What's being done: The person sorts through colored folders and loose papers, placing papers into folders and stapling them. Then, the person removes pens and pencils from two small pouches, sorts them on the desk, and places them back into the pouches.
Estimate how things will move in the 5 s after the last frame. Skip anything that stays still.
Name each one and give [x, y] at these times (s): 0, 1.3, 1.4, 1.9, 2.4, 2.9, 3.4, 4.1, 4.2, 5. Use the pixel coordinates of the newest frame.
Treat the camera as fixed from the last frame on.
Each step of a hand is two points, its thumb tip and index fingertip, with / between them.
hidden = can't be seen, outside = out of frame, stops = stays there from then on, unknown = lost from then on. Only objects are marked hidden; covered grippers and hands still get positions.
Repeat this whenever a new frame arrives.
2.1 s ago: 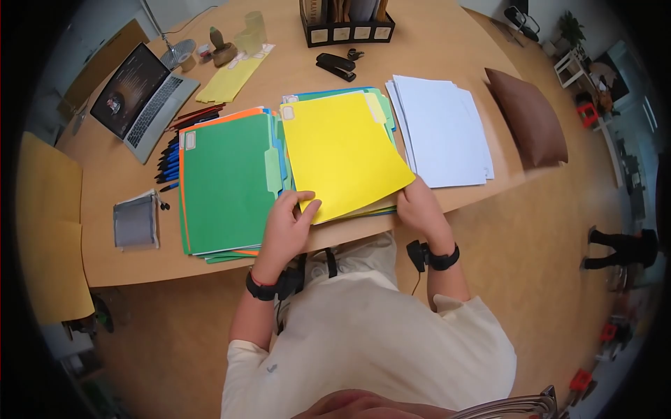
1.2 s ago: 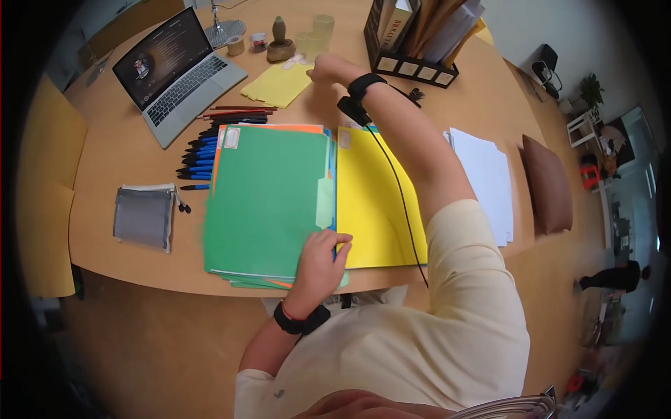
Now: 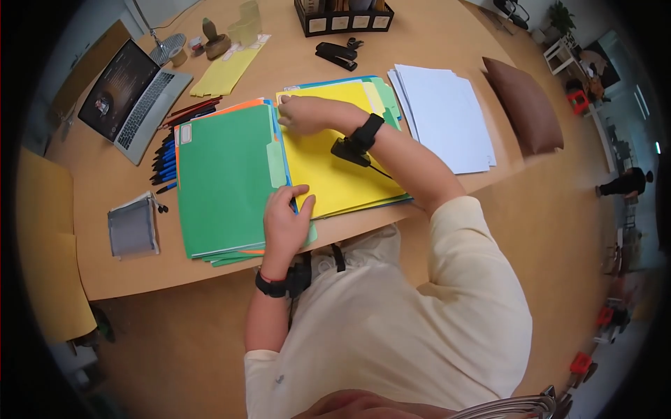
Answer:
yellow folder: [338, 162] [228, 227] stops
green folder: hidden [355, 141] [355, 141] [357, 131] [316, 144] [307, 148] [309, 147] [299, 150] [296, 151] [285, 147]
white paper sheet: [446, 117] [446, 117] [446, 117] [446, 117] [446, 117] [446, 118] [445, 117] [409, 114] [379, 122] [352, 146]
left hand: [310, 202]/[303, 192] [330, 204]/[308, 179] [352, 204]/[333, 179] [342, 195]/[336, 184] [307, 189]/[302, 181] [294, 194]/[294, 193] [297, 193]/[294, 189] [298, 196]/[294, 189] [296, 194]/[294, 189] [299, 185]/[310, 193]
right hand: [282, 124]/[286, 115] [400, 172]/[406, 152] [402, 172]/[407, 152] [414, 166]/[415, 150] [399, 177]/[402, 163] [430, 165]/[441, 146] [432, 162]/[443, 145] [415, 170]/[405, 150] [382, 182]/[372, 164] [349, 213]/[344, 186]

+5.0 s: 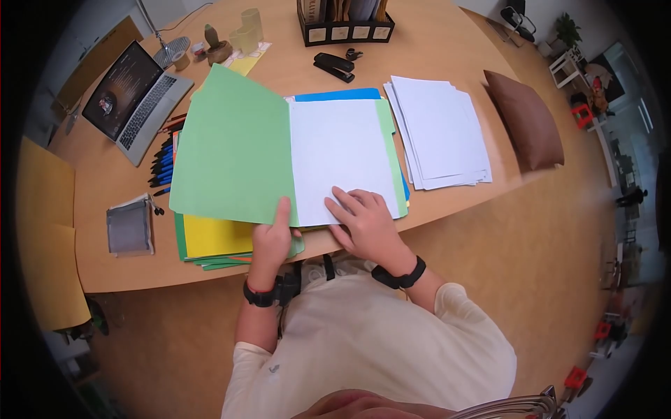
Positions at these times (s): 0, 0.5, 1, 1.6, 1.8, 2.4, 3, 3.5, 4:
green folder: [275, 159] [279, 156] [272, 155] [277, 155] [278, 156] [280, 158] [286, 149] [280, 150] [276, 155]
black stapler: [334, 66] [334, 66] [323, 61] [320, 69] [315, 74] [319, 76] [323, 74] [321, 69] [325, 68]
left hand: [287, 198]/[297, 206] [302, 202]/[308, 227] [298, 203]/[308, 227] [298, 202]/[307, 222] [298, 203]/[306, 218] [301, 207]/[304, 215] [300, 204]/[304, 215] stops
right hand: [335, 227]/[331, 200] [343, 186]/[345, 170] [330, 68]/[338, 62] [308, 64]/[311, 59] [301, 66]/[307, 67] [306, 60]/[313, 75] [317, 71]/[322, 68] [327, 58]/[343, 46] [370, 189]/[373, 176]

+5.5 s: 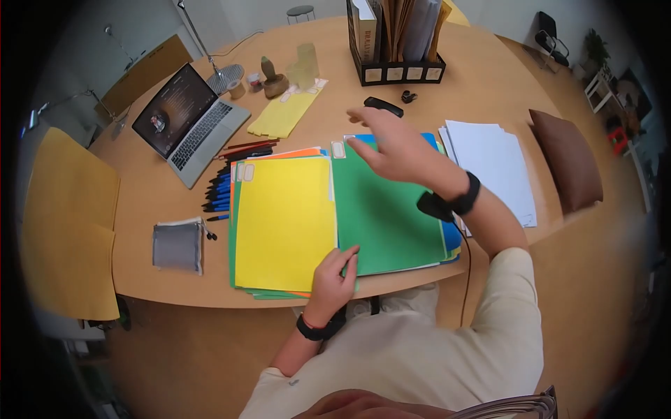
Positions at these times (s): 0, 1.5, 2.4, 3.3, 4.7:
green folder: [390, 215] [386, 227] [325, 217] [284, 275] [284, 275]
blue folder: [449, 233] [449, 233] [449, 233] [449, 233] [414, 200]
left hand: [354, 258]/[357, 248] [352, 256]/[356, 249] [272, 256]/[273, 247] [333, 261]/[321, 246] [394, 261]/[394, 258]
right hand: [356, 141]/[354, 115] [332, 196]/[336, 164] [428, 238]/[434, 218] [430, 237]/[434, 218] [472, 232]/[468, 213]

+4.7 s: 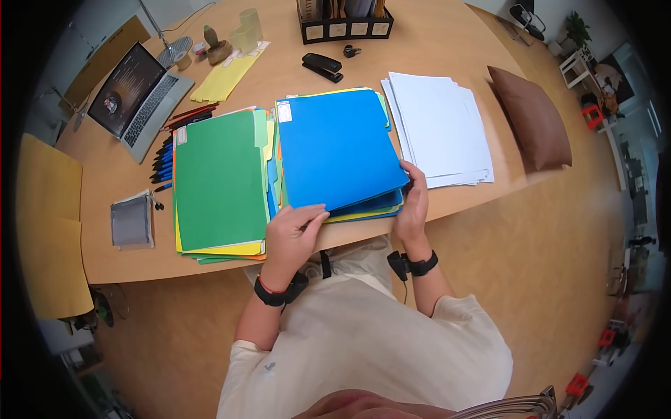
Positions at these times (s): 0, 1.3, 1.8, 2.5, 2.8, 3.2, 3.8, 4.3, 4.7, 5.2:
blue folder: [340, 149] [289, 160] [284, 160] [285, 160] [284, 161] [265, 159] stops
white paper sheet: [439, 126] [439, 126] [439, 123] [447, 117] [435, 119] [335, 148] [334, 160] [334, 161] [332, 170] [332, 170]
left hand: [322, 215]/[322, 211] [272, 199]/[278, 203] [277, 202]/[290, 212] [281, 204]/[292, 213] [283, 204]/[293, 211] [285, 204]/[295, 213] [290, 205]/[297, 214] [298, 207]/[299, 215] [294, 207]/[298, 220] [288, 207]/[297, 224]
right hand: [410, 183]/[405, 163] [396, 190]/[391, 186] [424, 169]/[439, 149] [445, 163]/[448, 156] [443, 158]/[443, 152] [335, 199]/[337, 192] [306, 233]/[315, 206] [315, 214]/[320, 195] [317, 56]/[326, 54] [309, 57]/[323, 46]

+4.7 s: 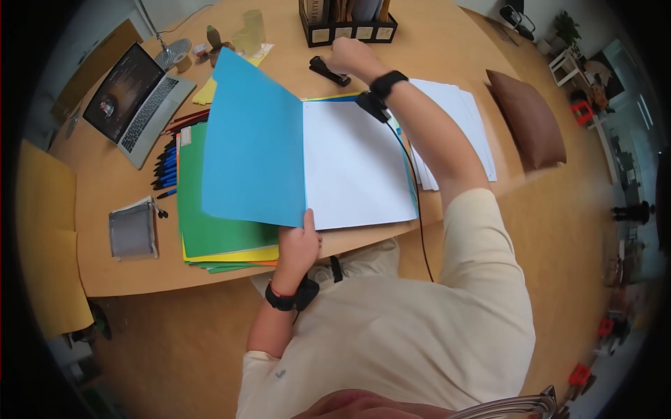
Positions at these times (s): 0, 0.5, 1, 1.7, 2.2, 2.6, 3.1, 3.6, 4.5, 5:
blue folder: [283, 160] [272, 155] [292, 161] [294, 163] [293, 161] [302, 162] [295, 161] [295, 162] [371, 171] [306, 167]
white paper sheet: [356, 166] [356, 166] [356, 166] [356, 166] [356, 166] [356, 166] [356, 166] [356, 166] [378, 224] hidden
left hand: [311, 210]/[314, 224] [305, 211]/[314, 227] [306, 212]/[312, 223] [307, 215]/[311, 226] [309, 218]/[310, 223] [305, 212]/[311, 218] [304, 212]/[310, 216] [302, 212]/[308, 214] [331, 230]/[323, 197] [327, 232]/[316, 199]
right hand: [328, 59]/[336, 57] [317, 60]/[330, 49] [317, 63]/[330, 66] [318, 62]/[327, 71] [319, 64]/[326, 75] [322, 75]/[327, 78] [335, 68]/[346, 63] [375, 99]/[380, 99] [407, 197]/[400, 176] [319, 87]/[318, 83]

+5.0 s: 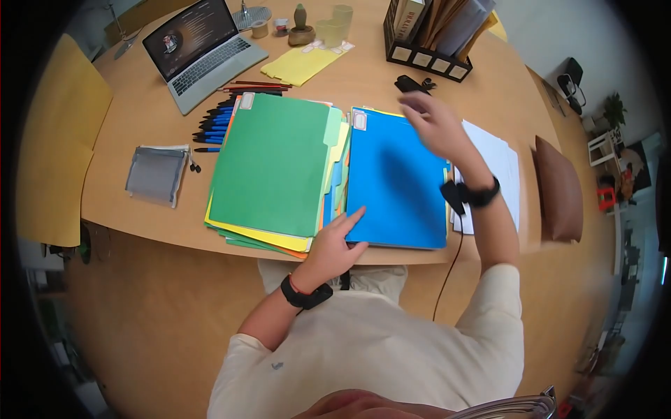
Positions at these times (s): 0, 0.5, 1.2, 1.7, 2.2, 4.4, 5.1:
blue folder: [398, 180] [366, 158] [366, 158] [424, 204] [444, 204] [285, 168] [286, 169]
left hand: [360, 241]/[361, 208] [360, 243]/[361, 208] [361, 242]/[362, 208] [361, 239]/[362, 208] [359, 238]/[362, 207] [233, 208]/[221, 195] [236, 209]/[224, 195]
right hand: [404, 107]/[400, 101] [324, 64]/[329, 59] [339, 81]/[347, 70] [350, 145]/[356, 124] [407, 177]/[412, 153] [431, 210]/[432, 197] [431, 210]/[432, 197]

